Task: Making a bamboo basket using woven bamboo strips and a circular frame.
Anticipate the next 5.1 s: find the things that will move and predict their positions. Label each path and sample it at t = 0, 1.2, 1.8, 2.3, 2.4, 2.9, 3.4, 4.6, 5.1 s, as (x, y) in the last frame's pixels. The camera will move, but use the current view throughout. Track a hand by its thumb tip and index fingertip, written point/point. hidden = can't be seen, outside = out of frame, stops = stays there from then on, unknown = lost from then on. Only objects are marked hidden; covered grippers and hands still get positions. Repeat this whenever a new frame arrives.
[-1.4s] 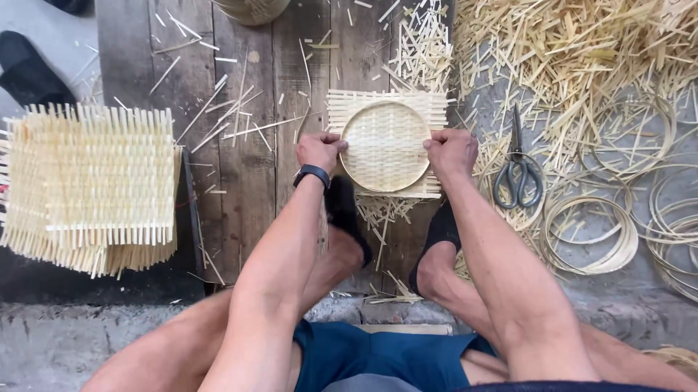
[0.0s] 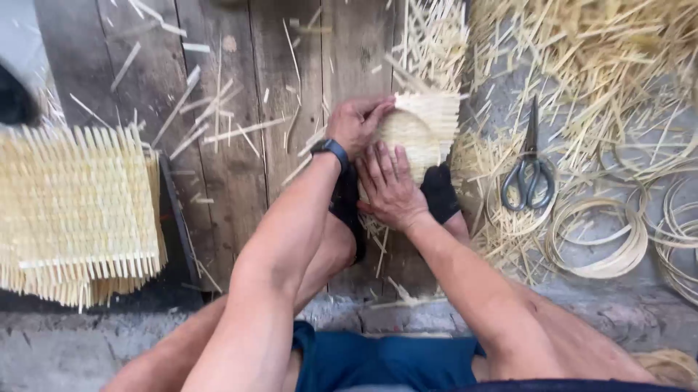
woven bamboo mat: (406, 142) (389, 158) (408, 171) hidden hidden hidden hidden hidden hidden
thin bamboo hoop: (399, 150) (388, 160) (392, 147) (372, 137) (380, 140) (394, 154) (398, 159) (405, 164) (397, 161)
round wooden mold: hidden hidden (394, 140) (374, 133) (382, 137) (397, 153) (401, 159) (409, 164) (400, 161)
large metal scissors: (529, 161) (529, 161) (532, 180) (516, 173) (516, 173) (508, 175) (511, 183) (458, 152) (459, 148)
left hand: (390, 108)/(392, 102) (381, 103)/(375, 109) (383, 193)/(393, 182) (398, 145)/(363, 99) (403, 155)/(376, 103) (412, 181)/(404, 122) (399, 191)/(418, 137) (417, 189)/(407, 129) (396, 192)/(416, 136)
right hand: (358, 207)/(360, 158) (423, 105)/(415, 107) (511, 205)/(529, 198) (530, 233)/(534, 227) (543, 225)/(564, 214) (495, 201)/(506, 190) (482, 196)/(485, 201) (459, 167)/(487, 154) (472, 156)/(485, 151)

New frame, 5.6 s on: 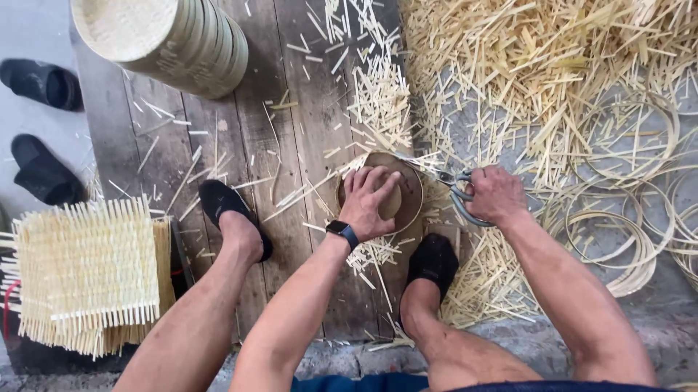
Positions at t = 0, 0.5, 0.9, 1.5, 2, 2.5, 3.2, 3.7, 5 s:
large metal scissors: (447, 181) (449, 180) (445, 176) (438, 174) (441, 177) (450, 174) (494, 152) (494, 158) (494, 158)
left hand: (392, 222)/(398, 173) (401, 213)/(371, 165) (390, 217)/(377, 164) (397, 217)/(383, 163) (400, 215)/(383, 163) (394, 219)/(387, 168) (375, 171)/(363, 148) (399, 162)/(393, 157) (357, 209)/(360, 206)
right hand: (466, 191)/(477, 183) (451, 191)/(474, 179) (457, 187)/(473, 176) (455, 192)/(465, 175) (455, 190)/(466, 180) (463, 188)/(477, 185) (484, 186)/(515, 166) (420, 196)/(424, 196) (420, 214)/(427, 209)

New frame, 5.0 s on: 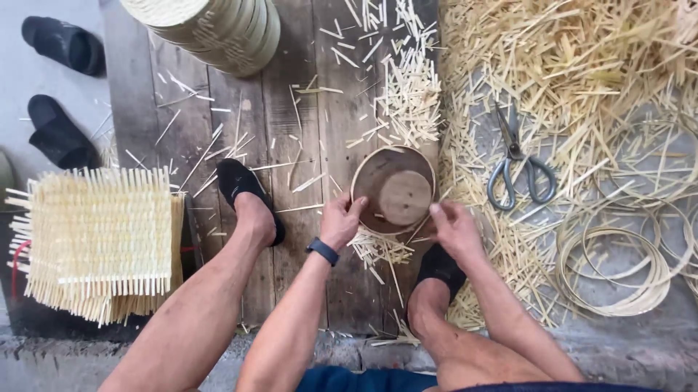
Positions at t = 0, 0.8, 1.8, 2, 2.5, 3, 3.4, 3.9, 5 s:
woven bamboo mat: hidden (370, 172) outside outside outside stops
thin bamboo hoop: (393, 189) (367, 172) outside outside outside stops
round wooden mold: (396, 193) (483, 202) (473, 216) (468, 215) (409, 178) (403, 185) hidden hidden hidden
woven bamboo mat: (112, 233) (112, 233) (112, 233) (112, 233) (119, 241) (153, 150) (386, 186) (381, 182) (389, 185)
left hand: (365, 199)/(368, 196) (362, 157)/(342, 143) (182, 27)/(191, 2) (189, 36)/(198, 9) (191, 220)/(121, 184) (161, 198)/(153, 197) (377, 232)/(392, 210) (338, 189)/(332, 182) (406, 121)/(408, 104)
right hand: (429, 207)/(435, 203) (502, 213)/(490, 185) (489, 224)/(486, 203) (484, 223)/(483, 199) (433, 188)/(430, 174) (446, 204)/(444, 201) (438, 186)/(435, 179) (423, 183)/(426, 175) (533, 156)/(530, 159)

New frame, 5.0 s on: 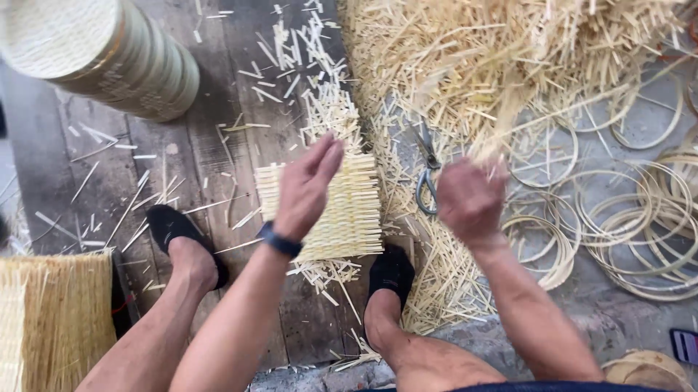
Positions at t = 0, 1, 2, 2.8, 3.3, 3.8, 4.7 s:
woven bamboo mat: (327, 209) (327, 209) (327, 209) (327, 209) (327, 209) (345, 210) (346, 212)
thin bamboo hoop: (513, 125) (384, 240) (341, 207) (341, 207) (340, 213) stops
left hand: (332, 154)/(333, 138) (333, 164)/(349, 203) (289, 199)/(288, 198) (301, 214)/(292, 208) (297, 215)/(291, 210) (333, 178)/(330, 167) (329, 168)/(327, 173)
right hand: (447, 173)/(446, 176) (359, 196)/(365, 182) (382, 197)/(386, 191) (382, 199)/(385, 196) (381, 202)/(385, 198) (344, 247)/(345, 262) (344, 250)/(345, 263)

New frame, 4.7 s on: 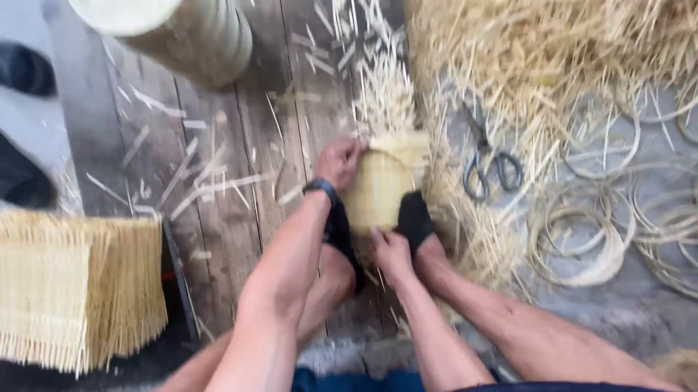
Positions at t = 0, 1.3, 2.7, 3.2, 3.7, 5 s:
large metal scissors: (485, 152) (485, 152) (477, 176) (479, 160) (453, 182) (434, 167)
woven bamboo mat: (381, 187) (370, 200) hidden hidden hidden hidden
thin bamboo hoop: (376, 189) (370, 206) (370, 172) (366, 178) (373, 176) (373, 174)
left hand: (364, 144)/(360, 150) (355, 150)/(352, 160) (390, 184)/(362, 139) (384, 198)/(366, 154) (394, 196)/(365, 151) (397, 199)/(363, 148)
right hand: (373, 228)/(372, 241) (382, 150)/(385, 156) (471, 208)/(479, 201) (443, 187)/(448, 179) (438, 202)/(457, 202) (449, 183)/(461, 176)

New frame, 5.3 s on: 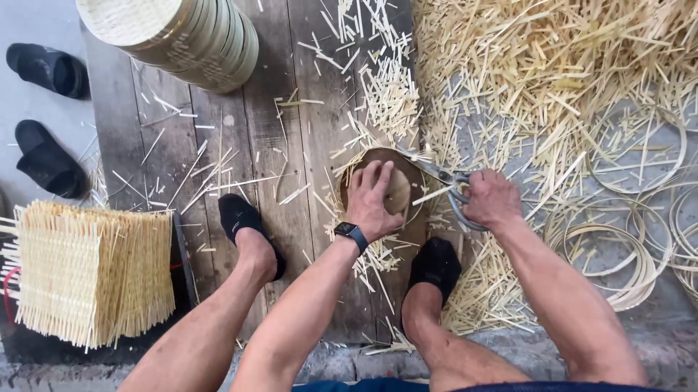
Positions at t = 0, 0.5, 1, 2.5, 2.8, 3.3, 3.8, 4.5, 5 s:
round wooden mold: (385, 188) (382, 188) (382, 187) (388, 191) (388, 195) (387, 194) (401, 199) stops
large metal scissors: (446, 179) (449, 177) (449, 176) (442, 177) (457, 177) (494, 177) (530, 183) stops
thin bamboo hoop: (383, 189) (380, 189) (381, 187) (387, 191) (387, 195) (387, 194) (399, 198) stops
left hand: (399, 216)/(390, 161) (400, 217)/(384, 161) (406, 210)/(382, 161) (396, 220)/(399, 170) (393, 223)/(404, 181) (393, 230)/(413, 196) (397, 229)/(418, 197) stops
right hand: (462, 193)/(477, 183) (464, 191)/(482, 187) (460, 188)/(479, 181) (458, 193)/(476, 178) (465, 197)/(488, 187) (486, 204)/(513, 186) outside outside outside

